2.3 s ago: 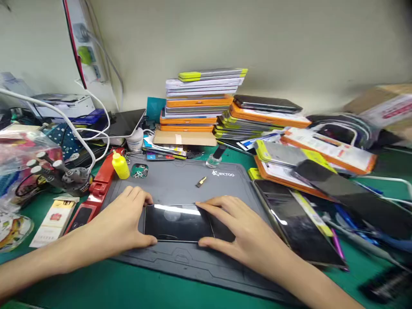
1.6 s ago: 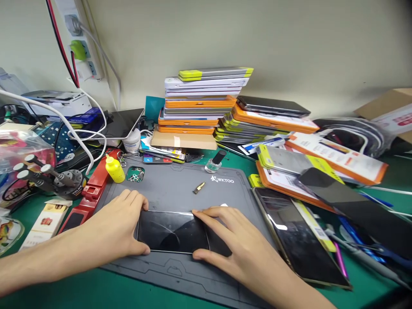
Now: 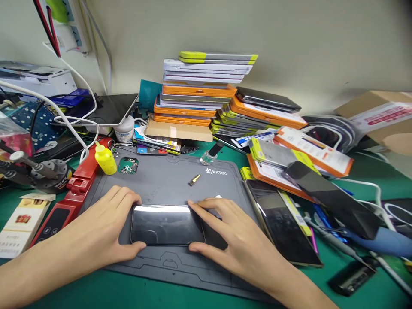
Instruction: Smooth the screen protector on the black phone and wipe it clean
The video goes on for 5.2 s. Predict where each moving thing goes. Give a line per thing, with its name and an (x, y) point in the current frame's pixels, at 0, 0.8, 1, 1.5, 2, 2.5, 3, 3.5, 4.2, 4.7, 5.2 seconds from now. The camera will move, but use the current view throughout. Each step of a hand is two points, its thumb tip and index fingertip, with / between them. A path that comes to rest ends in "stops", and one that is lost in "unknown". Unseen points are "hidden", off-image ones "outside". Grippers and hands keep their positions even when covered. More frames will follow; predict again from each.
white cleaning wipe: (218, 197) (218, 197) (218, 197) (218, 197) (218, 197) (218, 197) (218, 197) (218, 197) (218, 197) (213, 202) (209, 208)
left hand: (139, 238)/(139, 205) (140, 242)/(144, 205) (140, 245)/(143, 207) (140, 248)/(144, 207) (139, 248)/(142, 207) (141, 244)/(143, 205) (142, 243)/(142, 207) (141, 241)/(143, 208) (140, 245)/(141, 207) (136, 243)/(137, 204) (122, 262)/(125, 236)
right hand: (192, 242)/(191, 203) (192, 241)/(190, 204) (191, 241)/(190, 204) (192, 241)/(191, 206) (193, 242)/(191, 206) (192, 241)/(192, 205) (191, 241)/(192, 205) (194, 242)/(194, 206) (191, 244)/(192, 206) (187, 249)/(189, 208) (222, 218)/(218, 202)

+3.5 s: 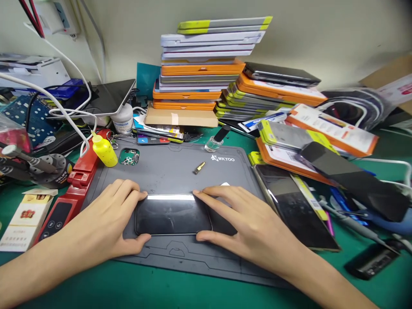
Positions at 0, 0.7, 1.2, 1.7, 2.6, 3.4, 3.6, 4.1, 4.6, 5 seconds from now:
white cleaning wipe: (225, 185) (225, 185) (220, 191) (215, 197) (193, 207) (197, 236) (198, 226) (170, 209) (197, 202) (159, 198)
left hand: (145, 232)/(146, 199) (145, 236)/(143, 198) (140, 234)/(140, 196) (127, 253)/(128, 228) (126, 239)/(119, 229) (127, 238)/(121, 228) (127, 238)/(122, 229) (127, 241)/(123, 228) stops
right hand: (199, 231)/(198, 194) (197, 233)/(196, 195) (192, 238)/(193, 197) (228, 206)/(223, 190) (202, 223)/(191, 213) (206, 253)/(193, 241) (209, 237)/(197, 230) (177, 221)/(166, 216) (207, 214)/(195, 208) (166, 212)/(159, 205)

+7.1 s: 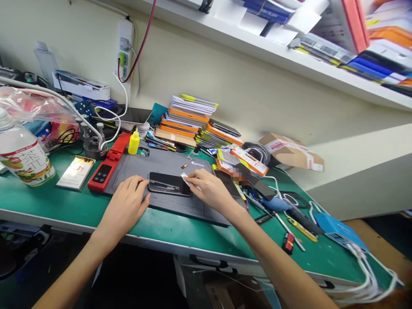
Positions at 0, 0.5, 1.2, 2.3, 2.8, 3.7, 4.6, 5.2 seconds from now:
white cleaning wipe: (185, 179) (190, 188) (178, 188) (178, 178) (191, 186) stops
left hand: (146, 194)/(148, 183) (146, 193)/(148, 183) (148, 195)/(148, 183) (151, 167)/(150, 173) (146, 165)/(156, 169) (156, 177)/(161, 167) (156, 167)/(156, 165) (144, 143)/(128, 143)
right hand: (187, 182)/(182, 179) (192, 187)/(184, 184) (186, 196)/(172, 191) (190, 178)/(182, 175) (199, 180)/(188, 174) (188, 190)/(190, 171) (187, 194)/(188, 170) (188, 193)/(185, 175)

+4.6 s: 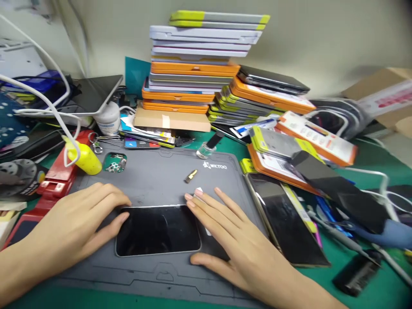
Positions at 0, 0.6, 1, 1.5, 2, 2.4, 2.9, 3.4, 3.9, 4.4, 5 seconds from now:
white cleaning wipe: (202, 203) (202, 203) (202, 203) (202, 203) (202, 203) (205, 210) (202, 213) (186, 210) (176, 205) (119, 212) (117, 214)
yellow squeeze bottle: (85, 158) (86, 163) (106, 156) (150, 146) (152, 150) stops
left hand: (125, 214)/(126, 205) (92, 169)/(62, 174) (108, 164)/(93, 163) (154, 157)/(144, 142) (117, 204)/(108, 205) (117, 212)/(123, 206) (119, 216)/(123, 212) (121, 217)/(126, 213) (121, 212)/(124, 210) (115, 194)/(109, 195) (113, 192)/(108, 196)
right hand: (192, 253)/(189, 205) (193, 246)/(185, 212) (192, 249)/(183, 213) (193, 246)/(185, 211) (191, 247)/(183, 213) (208, 213)/(199, 200) (198, 229)/(193, 204) (183, 235)/(179, 222) (181, 237)/(167, 227) (119, 246)/(107, 233) (96, 281)/(106, 227)

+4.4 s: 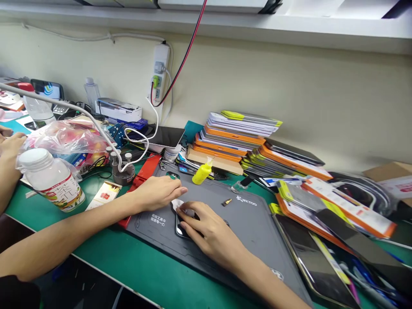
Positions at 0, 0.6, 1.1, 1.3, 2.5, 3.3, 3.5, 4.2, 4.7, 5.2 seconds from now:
white cleaning wipe: (178, 206) (179, 206) (227, 230) (226, 224) (230, 232) (225, 236) (256, 230) (268, 223) stops
left hand: (185, 190)/(173, 193) (183, 189)/(172, 193) (185, 209)/(186, 203) (185, 228)/(193, 197) (178, 237)/(186, 207) (178, 221)/(188, 208) (182, 223)/(193, 207) (188, 223)/(193, 210) (187, 223)/(195, 211) (187, 223)/(198, 210)
right hand: (185, 222)/(176, 213) (171, 236)/(175, 208) (240, 265)/(228, 242) (236, 250)/(225, 229) (247, 271)/(232, 245) (240, 250)/(226, 242) (268, 232)/(254, 222) (245, 243)/(233, 227) (243, 244)/(235, 226) (241, 243)/(234, 226)

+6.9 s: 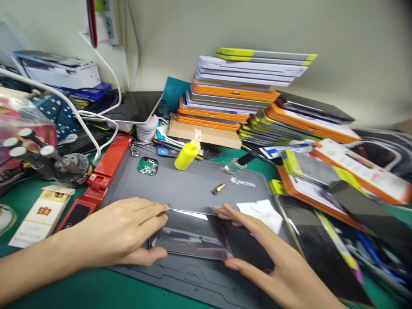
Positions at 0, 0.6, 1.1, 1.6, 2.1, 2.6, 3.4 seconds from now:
right hand: (228, 251)/(226, 207) (225, 251)/(223, 209) (228, 255)/(225, 215) (226, 254)/(221, 215) (228, 253)/(223, 213) (228, 250)/(221, 213) (222, 251)/(217, 213)

